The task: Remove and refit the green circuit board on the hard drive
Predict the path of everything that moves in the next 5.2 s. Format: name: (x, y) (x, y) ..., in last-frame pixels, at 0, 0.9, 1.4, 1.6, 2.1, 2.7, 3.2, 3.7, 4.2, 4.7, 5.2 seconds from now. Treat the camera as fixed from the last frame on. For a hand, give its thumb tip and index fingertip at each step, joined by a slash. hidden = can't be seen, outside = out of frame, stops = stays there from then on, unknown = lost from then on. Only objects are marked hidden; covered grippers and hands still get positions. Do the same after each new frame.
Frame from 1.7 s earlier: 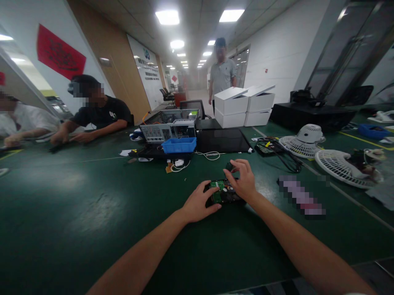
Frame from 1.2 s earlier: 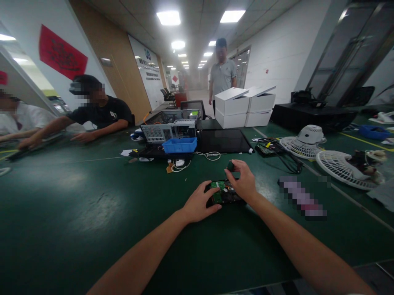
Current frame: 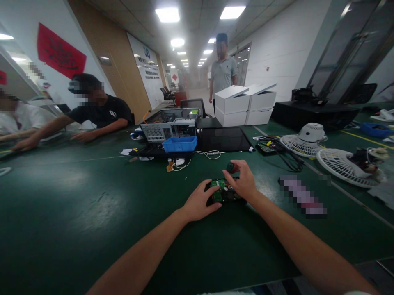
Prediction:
screwdriver with dark green handle: (230, 169) (231, 167) (231, 168) (230, 169) (231, 169) (231, 169) (248, 161) (241, 172) (239, 173) (238, 176) (234, 177)
right hand: (227, 171)/(231, 160) (229, 170)/(232, 159) (229, 170)/(231, 159) (228, 171)/(232, 160) (225, 171)/(232, 161) (226, 171)/(233, 160) (244, 162)/(244, 151) (236, 171)/(238, 172) (234, 172)/(236, 175) (230, 176)/(235, 179) (229, 181)/(227, 180)

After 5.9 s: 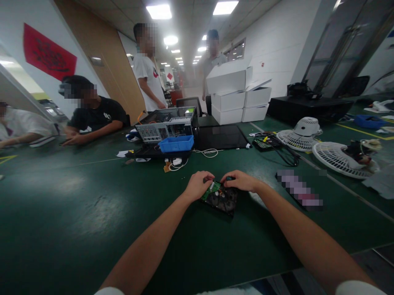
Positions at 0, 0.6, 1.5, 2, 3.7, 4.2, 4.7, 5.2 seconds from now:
screwdriver with dark green handle: (228, 179) (229, 179) (229, 177) (229, 177) (236, 169) (231, 161) stops
left hand: (211, 181)/(215, 178) (210, 177)/(213, 176) (208, 178)/(210, 177) (215, 212)/(215, 186) (226, 212)/(221, 185) (222, 211)/(222, 184) unknown
right hand: (225, 185)/(221, 183) (224, 184)/(221, 183) (225, 183)/(221, 182) (225, 182)/(222, 181) (231, 163)/(230, 159) (228, 162)/(231, 155) stops

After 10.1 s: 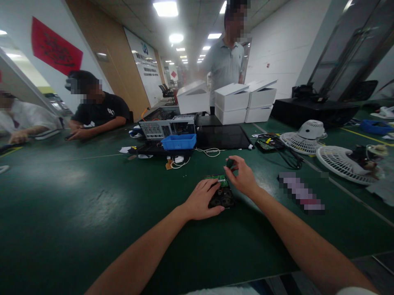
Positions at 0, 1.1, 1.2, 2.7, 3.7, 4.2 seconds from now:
left hand: (223, 211)/(223, 183) (223, 210)/(224, 183) (223, 210)/(224, 183) (221, 200)/(221, 182) (204, 183)/(208, 178) (204, 184)/(208, 179)

